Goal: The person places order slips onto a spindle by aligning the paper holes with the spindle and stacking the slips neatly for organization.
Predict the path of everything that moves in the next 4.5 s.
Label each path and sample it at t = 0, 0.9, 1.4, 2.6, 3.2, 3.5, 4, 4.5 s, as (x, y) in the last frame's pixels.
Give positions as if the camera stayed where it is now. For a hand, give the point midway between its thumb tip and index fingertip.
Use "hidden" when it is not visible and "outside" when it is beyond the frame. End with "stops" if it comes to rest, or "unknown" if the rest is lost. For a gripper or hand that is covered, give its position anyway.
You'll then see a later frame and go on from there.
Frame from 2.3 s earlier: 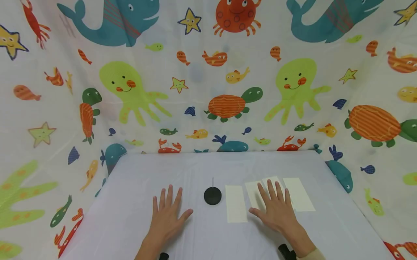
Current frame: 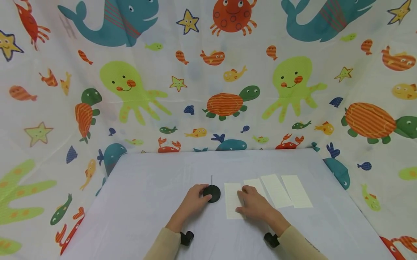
cream lined order slip: (234, 201) (233, 201) (233, 203) (232, 199) (231, 192) (229, 190) (226, 186) (221, 186)
left hand: (206, 192) (205, 193) (205, 193) (205, 193) (205, 193) (204, 192) (203, 186) (204, 172)
right hand: (234, 203) (234, 203) (233, 205) (231, 199) (231, 193) (229, 190) (226, 186) (222, 185)

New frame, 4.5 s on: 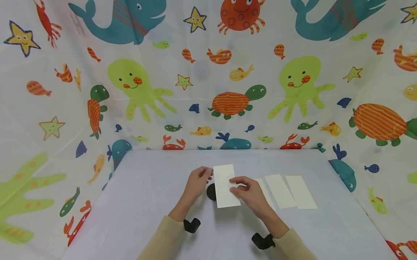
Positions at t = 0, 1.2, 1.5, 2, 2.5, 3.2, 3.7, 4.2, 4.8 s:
cream lined order slip: (226, 186) (223, 187) (223, 188) (224, 188) (223, 193) (221, 199) (222, 205) stops
left hand: (209, 171) (210, 169) (210, 169) (211, 171) (210, 177) (210, 183) (210, 189) (210, 189) (212, 194)
right hand: (227, 185) (224, 187) (224, 188) (224, 189) (224, 193) (223, 203) (225, 211) stops

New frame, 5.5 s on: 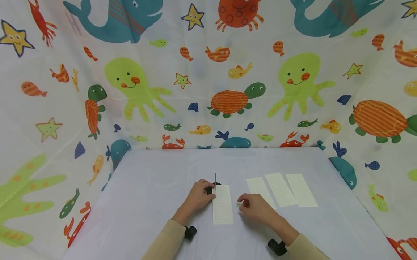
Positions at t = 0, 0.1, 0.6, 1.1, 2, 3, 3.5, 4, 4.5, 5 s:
cream lined order slip: (260, 191) (260, 191) (260, 191) (260, 191) (258, 195) (255, 197) (254, 197) (253, 198) (249, 194) (244, 192)
right hand: (236, 208) (239, 206) (250, 199) (259, 195) (258, 197) (256, 198) (253, 197) (254, 199) (250, 197) (245, 195)

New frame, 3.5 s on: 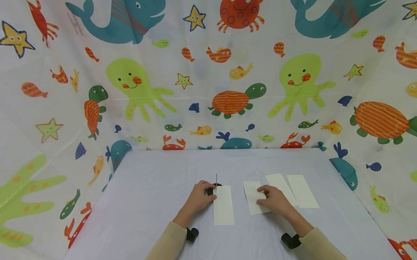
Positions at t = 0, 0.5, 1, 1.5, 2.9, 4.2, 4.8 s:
cream lined order slip: (255, 197) (255, 198) (251, 194) (246, 193) (238, 187) (229, 189) (228, 188)
left hand: (212, 194) (212, 194) (212, 194) (212, 193) (209, 177) (211, 169) (211, 169)
right hand: (254, 198) (255, 200) (251, 198) (245, 195) (236, 188) (227, 189) (226, 189)

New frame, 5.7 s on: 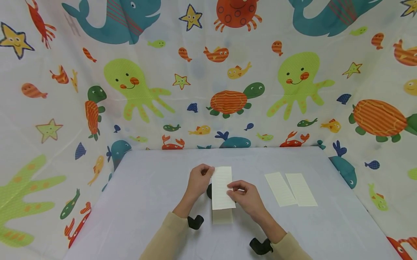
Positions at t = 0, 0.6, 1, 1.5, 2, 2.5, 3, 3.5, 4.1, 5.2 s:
cream lined order slip: (223, 188) (223, 194) (222, 198) (223, 201) stops
left hand: (210, 170) (209, 177) (209, 180) (209, 185) (209, 186) (209, 187) (209, 189) (211, 192) stops
right hand: (224, 190) (223, 197) (224, 202) (225, 206) (225, 209) (225, 210) (226, 211) (226, 211) (231, 212) (253, 199)

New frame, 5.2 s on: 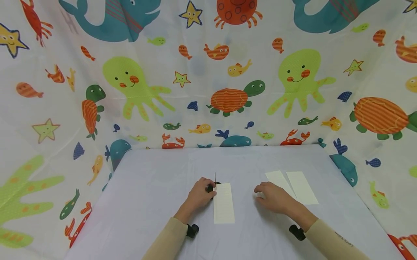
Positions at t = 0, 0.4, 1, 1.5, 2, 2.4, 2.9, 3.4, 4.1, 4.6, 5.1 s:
cream lined order slip: (280, 182) (280, 182) (280, 182) (280, 182) (279, 189) (278, 189) (278, 190) (276, 192) (273, 193) (271, 192) (269, 190)
right hand: (254, 198) (262, 192) (275, 188) (282, 187) (281, 190) (280, 191) (279, 192) (279, 193) (276, 191) (269, 194) (268, 191)

